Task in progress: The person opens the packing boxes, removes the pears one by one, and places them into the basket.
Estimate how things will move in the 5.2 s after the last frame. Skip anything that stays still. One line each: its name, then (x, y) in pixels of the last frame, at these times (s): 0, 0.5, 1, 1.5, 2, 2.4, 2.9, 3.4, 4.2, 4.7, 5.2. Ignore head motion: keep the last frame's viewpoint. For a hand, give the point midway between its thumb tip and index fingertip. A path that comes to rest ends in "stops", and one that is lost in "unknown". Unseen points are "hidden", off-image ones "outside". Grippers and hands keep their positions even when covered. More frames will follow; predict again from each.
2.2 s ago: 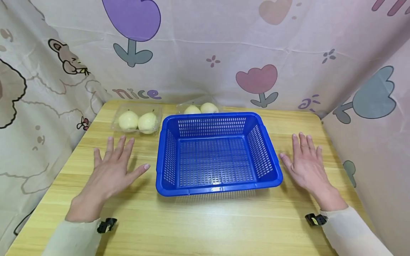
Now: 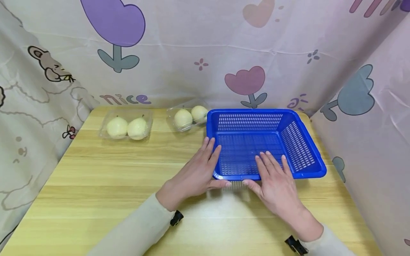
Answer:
blue plastic basket: (261, 144) (274, 135) (284, 129) (286, 125) stops
clear plastic clamshell box: (188, 117) (188, 117) (188, 117) (188, 117) (188, 117) (188, 117) (188, 117) (188, 117) (187, 117) (188, 122) (190, 132)
pale yellow pear: (199, 114) (199, 114) (199, 114) (199, 114) (199, 114) (199, 114) (199, 114) (199, 114) (199, 114) (199, 121) (203, 132)
pale yellow pear: (183, 119) (183, 119) (183, 119) (183, 119) (183, 119) (183, 119) (183, 119) (183, 119) (183, 119) (185, 124) (187, 134)
left hand: (222, 165) (230, 153) (235, 145) (236, 140) (235, 139) (226, 137) (202, 132) (184, 126) (184, 119) (183, 126) (185, 137)
right hand: (247, 169) (263, 157) (274, 147) (277, 142) (277, 141) (276, 136) (254, 128) (230, 125) unknown

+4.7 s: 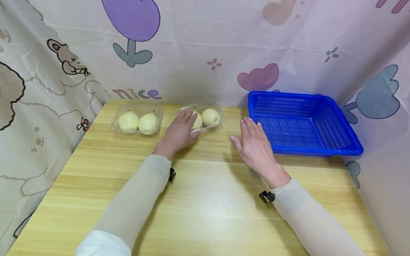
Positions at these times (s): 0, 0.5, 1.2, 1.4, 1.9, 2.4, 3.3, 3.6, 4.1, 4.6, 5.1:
clear plastic clamshell box: (201, 118) (204, 128) (204, 141) (204, 143) (204, 149) stops
pale yellow pear: (211, 118) (214, 129) (213, 142) (211, 145) (212, 151) stops
pale yellow pear: (197, 121) (198, 131) (195, 143) (194, 145) (194, 149) (190, 147) stops
left hand: (194, 123) (195, 134) (194, 148) (193, 151) (192, 155) (173, 147) (173, 162) (176, 164) (179, 165) (187, 166) (196, 168)
right hand: (234, 129) (224, 133) unknown

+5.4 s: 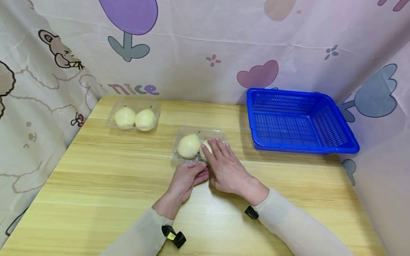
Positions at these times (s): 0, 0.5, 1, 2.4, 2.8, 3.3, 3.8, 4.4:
right hand: (203, 162) (202, 157) (211, 142) (217, 152) stops

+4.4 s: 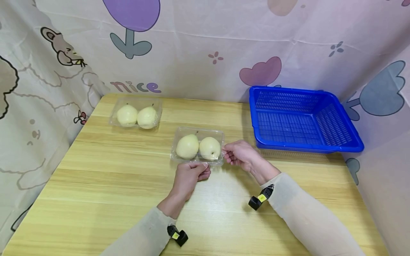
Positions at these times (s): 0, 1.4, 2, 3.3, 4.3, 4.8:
left hand: (204, 167) (204, 167) (206, 167) (207, 169) (178, 143) (182, 146)
right hand: (219, 150) (219, 139) (222, 127) (224, 115) (216, 129) (207, 147)

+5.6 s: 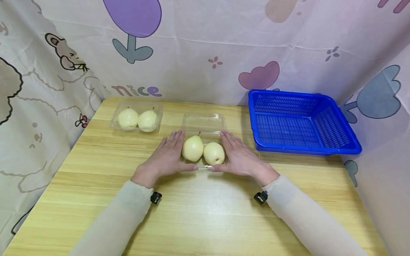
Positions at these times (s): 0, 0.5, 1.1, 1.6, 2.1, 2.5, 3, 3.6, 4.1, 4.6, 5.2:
pale yellow pear: (214, 154) (214, 154) (214, 155) (213, 154) (212, 152) (212, 151) (212, 149) (213, 149) (214, 151) (212, 150) (238, 123)
right hand: (212, 151) (213, 139) (212, 145) (210, 158) (209, 157) (208, 152) (208, 150) (208, 151) (210, 151) (209, 151) (235, 125)

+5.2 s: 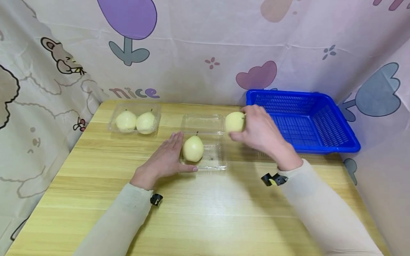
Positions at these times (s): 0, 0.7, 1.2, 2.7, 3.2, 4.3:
pale yellow pear: (236, 123) (269, 128) (266, 133) stops
right hand: (233, 125) (267, 127) (262, 133) (261, 125) (239, 118) (187, 148)

